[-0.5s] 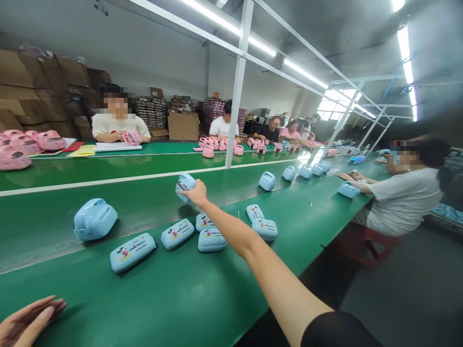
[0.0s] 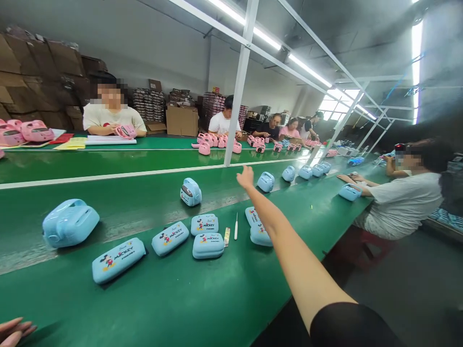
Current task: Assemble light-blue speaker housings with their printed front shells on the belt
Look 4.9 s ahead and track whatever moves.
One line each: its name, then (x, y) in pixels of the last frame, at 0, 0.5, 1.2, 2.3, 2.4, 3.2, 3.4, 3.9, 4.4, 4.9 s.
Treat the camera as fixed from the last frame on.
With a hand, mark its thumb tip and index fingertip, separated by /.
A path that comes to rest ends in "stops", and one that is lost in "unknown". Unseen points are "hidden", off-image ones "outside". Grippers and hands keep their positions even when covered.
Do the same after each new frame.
light-blue speaker housing with handle: (265, 182) (259, 188) outside outside outside outside outside outside outside outside
light-blue Mickey-printed front shell: (118, 259) (118, 259) (116, 271) (54, 332) (52, 331) (64, 345) (67, 341) (65, 345) stops
right hand: (238, 175)/(242, 168) (259, 178)/(259, 178) (102, 281)/(99, 255) outside/(27, 323) outside/(25, 325) outside/(1, 346) outside outside outside outside

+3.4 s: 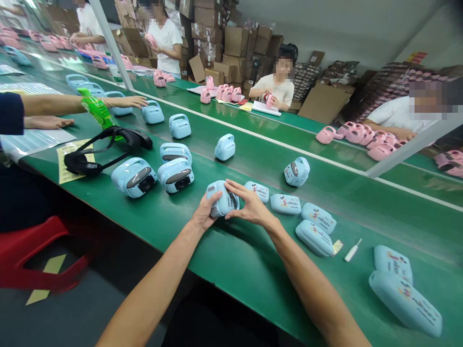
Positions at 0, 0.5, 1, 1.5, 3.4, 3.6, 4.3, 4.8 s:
light-blue speaker housing with handle: (220, 199) (220, 199) (219, 200) (220, 200) (212, 213) (211, 216) (220, 200) (221, 194)
light-blue Mickey-printed front shell: (230, 200) (230, 201) (231, 201) (230, 202) (213, 198) (213, 199) (219, 212) (221, 209)
left hand: (223, 191)/(222, 186) (225, 194)/(218, 184) (228, 198)/(219, 185) (225, 197)/(218, 186) (187, 193)/(209, 194) unknown
right hand: (223, 222)/(222, 183) (224, 228)/(223, 184) (226, 225)/(222, 188) (222, 227)/(220, 188) (231, 194)/(220, 202) (232, 197)/(219, 199) (243, 186)/(226, 196) (244, 185)/(226, 188)

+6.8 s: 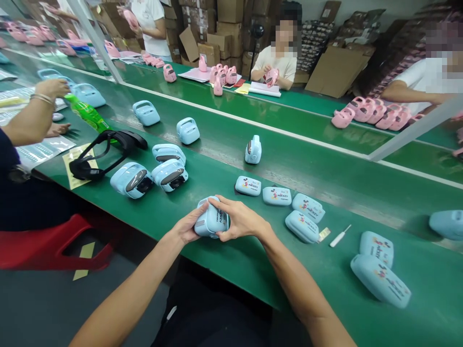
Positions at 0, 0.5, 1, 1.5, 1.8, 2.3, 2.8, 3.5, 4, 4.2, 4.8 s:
light-blue speaker housing with handle: (211, 218) (210, 219) (210, 219) (207, 221) (207, 222) (207, 223) (207, 223) (201, 212) (205, 215) stops
light-blue Mickey-printed front shell: (220, 219) (219, 220) (220, 220) (218, 223) (218, 225) (217, 223) (217, 224) (197, 218) (201, 227) stops
left hand: (212, 201)/(216, 203) (211, 204)/(215, 203) (211, 204)/(215, 204) (211, 209)/(215, 206) (211, 211)/(215, 205) (211, 211)/(215, 207) (210, 211)/(213, 208) (186, 221)/(191, 192) (195, 219)/(195, 198) (200, 215)/(197, 197) (187, 216)/(195, 200)
right hand: (218, 238)/(204, 201) (219, 238)/(207, 199) (218, 240)/(207, 198) (213, 246)/(209, 200) (213, 246)/(207, 203) (212, 246)/(204, 205) (206, 252)/(204, 204) (204, 224)/(216, 198) (206, 230)/(225, 196) (210, 226)/(226, 199) (204, 229)/(220, 200)

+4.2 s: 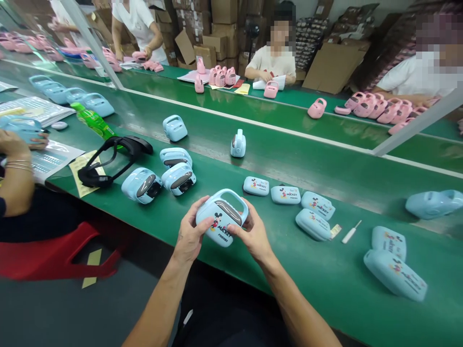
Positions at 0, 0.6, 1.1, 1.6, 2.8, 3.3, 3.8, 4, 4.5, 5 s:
light-blue speaker housing with handle: (221, 216) (224, 213) (223, 212) (225, 223) (221, 222) (238, 205) (233, 217) (232, 213) (232, 213) (279, 148)
light-blue Mickey-printed front shell: (218, 227) (215, 227) (225, 217) (235, 223) (233, 223) (234, 211) (232, 201) (233, 201) (231, 201) hidden
left hand: (215, 216)/(209, 199) (203, 218)/(207, 201) (223, 214)/(208, 198) (228, 212)/(223, 205) (225, 212)/(220, 204) (224, 210)/(220, 197) (215, 195)/(231, 200) (213, 196)/(231, 200) (209, 191)/(223, 192) (219, 195)/(220, 195)
right hand: (226, 227)/(237, 199) (221, 230)/(233, 201) (236, 216)/(230, 213) (227, 249)/(226, 203) (222, 248)/(218, 206) (237, 219)/(244, 199) (247, 202)/(238, 197) (248, 199)/(236, 200) (231, 222)/(233, 199) (270, 153)/(279, 151)

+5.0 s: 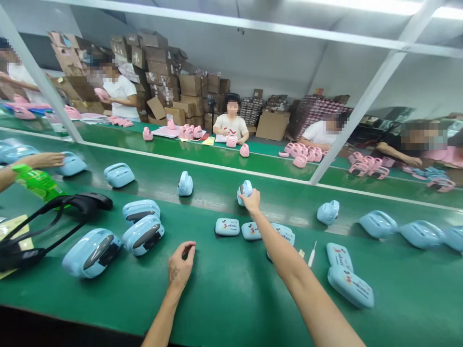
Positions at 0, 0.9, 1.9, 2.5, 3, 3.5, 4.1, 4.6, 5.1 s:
light-blue speaker housing with handle: (245, 193) (236, 197) stops
light-blue speaker housing with handle: (328, 212) (326, 211) (202, 257) (193, 252) (195, 258) (193, 259) (196, 260) (202, 260) (197, 265)
light-blue Mickey-printed front shell: (227, 227) (227, 227) (227, 227) (228, 222) (213, 247) (206, 255) (195, 259) (198, 260) (207, 265)
left hand: (196, 246)/(197, 245) (195, 248)/(196, 247) (202, 261)/(197, 244) (185, 250)/(184, 242) (194, 251)/(188, 240) (200, 254)/(189, 240) (187, 250)/(192, 243) (187, 259)/(190, 240) (200, 260)/(192, 246)
right hand: (241, 195)/(248, 193) (330, 206)/(326, 202) (230, 237)/(227, 218) (220, 226)/(230, 223) (210, 252)/(210, 236) (196, 268)/(203, 240) (198, 289)/(196, 241) (205, 292)/(204, 230) (204, 297)/(195, 250)

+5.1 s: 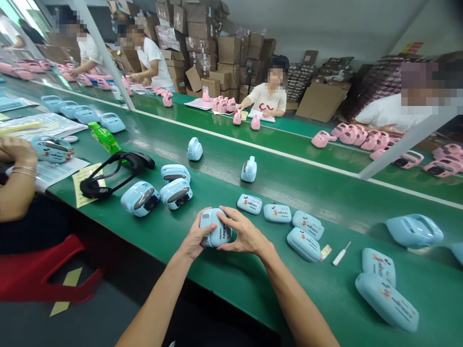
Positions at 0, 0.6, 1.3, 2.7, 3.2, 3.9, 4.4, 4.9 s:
light-blue speaker housing with handle: (213, 227) (211, 230) (218, 225) hidden (269, 174) stops
light-blue speaker housing with handle: (176, 193) (176, 193) (176, 193) (175, 193) (176, 210) (176, 207) (194, 214) (193, 216)
light-blue Mickey-printed front shell: (222, 228) (222, 232) (223, 211) hidden hidden hidden hidden hidden
light-blue Mickey-printed front shell: (249, 203) (249, 203) (249, 203) (249, 203) (249, 203) (246, 205) (237, 210) (229, 213)
left hand: (217, 224)/(211, 210) (217, 222)/(210, 213) (205, 208)/(212, 208) (172, 195)/(166, 192) (164, 203)/(166, 198) (155, 210)/(174, 197) (176, 207)/(188, 201) (175, 209)/(187, 203)

